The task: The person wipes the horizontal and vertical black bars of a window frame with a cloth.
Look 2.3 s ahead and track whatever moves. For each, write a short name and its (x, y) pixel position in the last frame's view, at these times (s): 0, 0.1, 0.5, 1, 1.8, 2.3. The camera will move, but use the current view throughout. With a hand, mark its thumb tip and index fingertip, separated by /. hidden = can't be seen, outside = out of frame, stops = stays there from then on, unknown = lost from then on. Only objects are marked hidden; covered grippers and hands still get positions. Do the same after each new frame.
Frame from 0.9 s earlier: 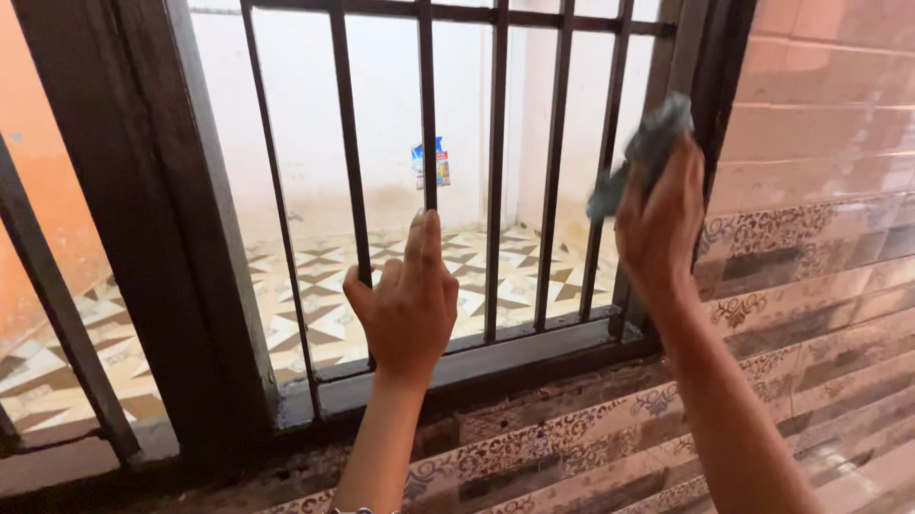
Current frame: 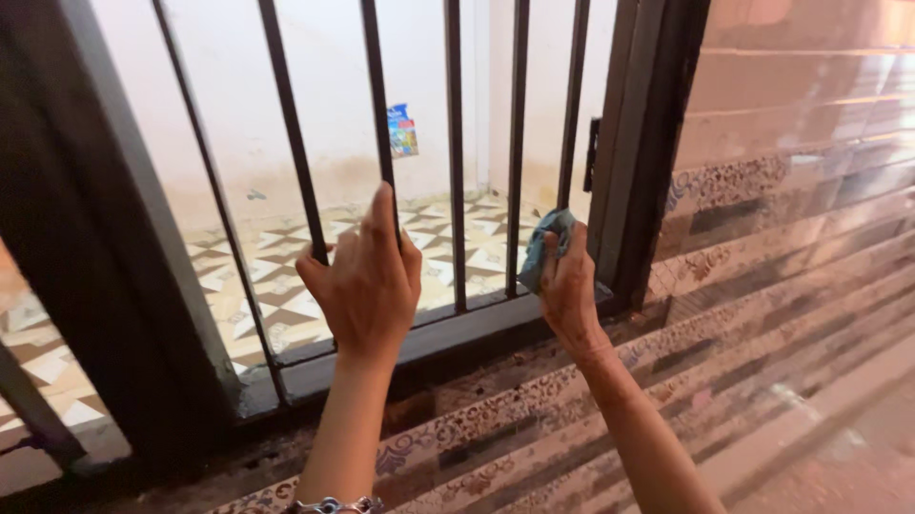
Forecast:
blue-grey cloth: (546, 246) (549, 254) (567, 279) (609, 81) (581, 255) (600, 291)
right hand: (550, 232)/(553, 238) (547, 241)/(556, 243) (578, 264)/(572, 273) (613, 55)/(632, 41) (572, 236)/(595, 231) (608, 292)/(617, 274)

